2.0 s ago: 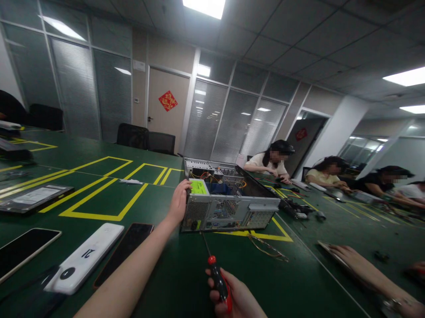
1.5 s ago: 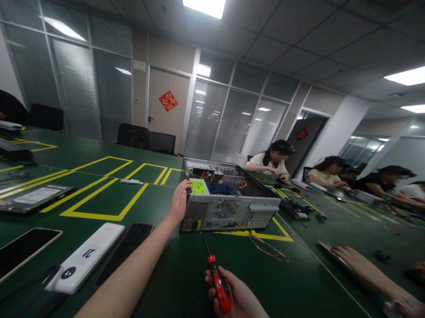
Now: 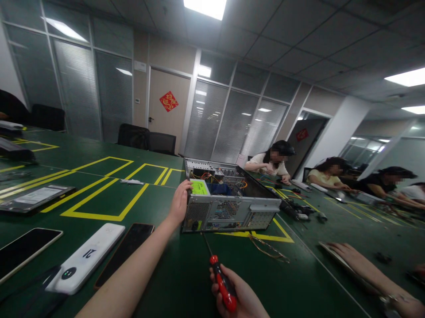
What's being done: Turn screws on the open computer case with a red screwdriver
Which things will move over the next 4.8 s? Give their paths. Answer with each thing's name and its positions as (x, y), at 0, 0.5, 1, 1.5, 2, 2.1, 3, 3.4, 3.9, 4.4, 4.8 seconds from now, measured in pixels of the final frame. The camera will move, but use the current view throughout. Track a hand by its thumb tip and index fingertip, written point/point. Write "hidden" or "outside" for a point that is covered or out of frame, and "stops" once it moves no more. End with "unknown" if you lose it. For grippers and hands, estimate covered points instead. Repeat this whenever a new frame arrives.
red and black screwdriver: (219, 273) (222, 271) (219, 271) (230, 259) (226, 275) (225, 275) (217, 275) (218, 272) (218, 275) (228, 257) (228, 254)
right hand: (219, 263)/(211, 271) (223, 261)/(216, 263) (220, 261)/(211, 266) (231, 250)/(221, 249) (225, 264)/(216, 271) (225, 264)/(216, 271) (218, 264)/(210, 276) (221, 263)/(214, 269) (218, 262)/(212, 271) (230, 245)/(221, 253) (229, 242)/(221, 249)

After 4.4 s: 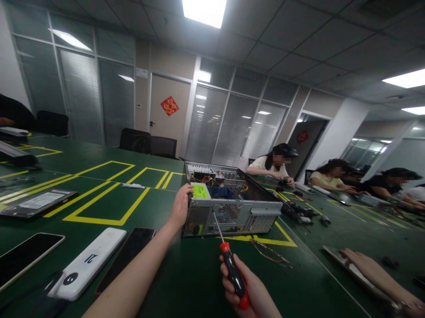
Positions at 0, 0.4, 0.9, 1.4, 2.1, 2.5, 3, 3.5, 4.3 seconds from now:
red and black screwdriver: (230, 262) (230, 259) (232, 258) (222, 254) (226, 256) (228, 251) (218, 257) (223, 255) (208, 264)
right hand: (232, 249)/(223, 258) (231, 246)/(222, 254) (233, 246)/(225, 253) (233, 270)/(215, 246) (238, 259)/(220, 247) (241, 266)/(219, 251) (231, 261)/(208, 252) (231, 258)/(217, 262) (210, 260)/(198, 259)

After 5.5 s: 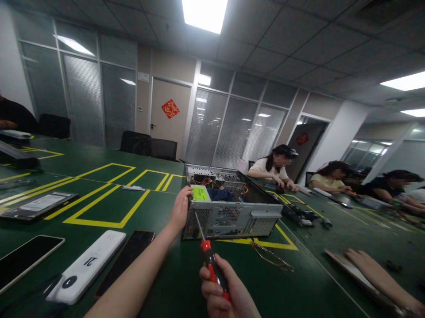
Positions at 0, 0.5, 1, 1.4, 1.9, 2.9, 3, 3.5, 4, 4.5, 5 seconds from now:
red and black screwdriver: (211, 262) (208, 262) (204, 258) (207, 262) (203, 259) (211, 250) (210, 253) (209, 255) (220, 255) (238, 252) (237, 250)
right hand: (212, 252)/(208, 269) (211, 251)/(201, 266) (217, 276)/(198, 254) (213, 262)/(199, 265) (208, 273)/(198, 249) (215, 273)/(207, 253) (213, 276)/(205, 258) (214, 276)/(204, 258) (226, 274)/(221, 258) (241, 264)/(241, 254) (242, 263)/(242, 253)

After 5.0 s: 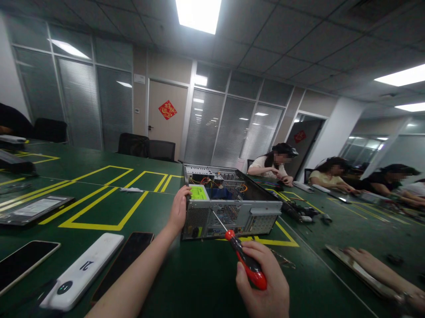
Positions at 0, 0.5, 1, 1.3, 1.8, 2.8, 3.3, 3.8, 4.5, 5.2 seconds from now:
red and black screwdriver: (238, 248) (237, 248) (237, 246) (239, 246) (229, 253) (231, 258) (232, 257) (232, 258) (219, 263) (215, 257)
right hand: (243, 261)/(243, 251) (242, 261)/(242, 249) (242, 256)/(241, 247) (236, 254)/(242, 254) (238, 257)/(219, 257) (236, 253)/(231, 264) (233, 252)/(230, 269) (236, 254)/(232, 269) (224, 256)/(213, 268) (220, 249)/(209, 259)

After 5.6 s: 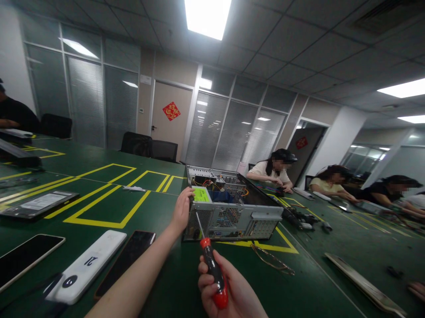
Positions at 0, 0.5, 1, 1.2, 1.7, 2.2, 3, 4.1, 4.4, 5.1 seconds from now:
red and black screwdriver: (210, 260) (210, 262) (209, 262) (206, 264) (206, 264) (208, 264) (209, 263) (218, 264) (218, 264) (225, 253)
right hand: (211, 249)/(203, 258) (214, 253)/(212, 269) (209, 250)/(206, 266) (206, 251)/(200, 264) (206, 251)/(200, 267) (209, 251)/(199, 264) (210, 250)/(203, 261) (220, 253)/(211, 258) (221, 255)/(211, 258) (235, 269)/(220, 250)

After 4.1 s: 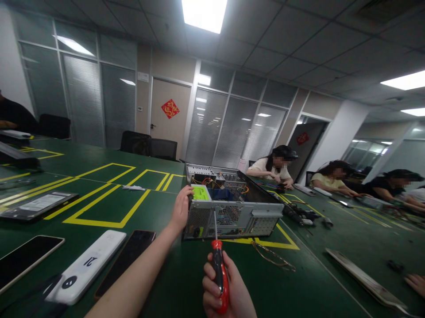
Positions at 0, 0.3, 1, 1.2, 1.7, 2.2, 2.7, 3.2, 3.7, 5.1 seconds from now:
red and black screwdriver: (218, 261) (218, 261) (225, 251) (234, 251) (217, 255) (228, 254) (226, 259) (213, 259) stops
right hand: (221, 251)/(211, 256) (221, 252)/(212, 256) (236, 267)/(220, 248) (248, 257)/(228, 257) (234, 289)/(212, 247) (235, 260)/(222, 257) (234, 265)/(215, 253) (219, 257)/(202, 253) (220, 259)/(202, 256) (220, 257)/(205, 253)

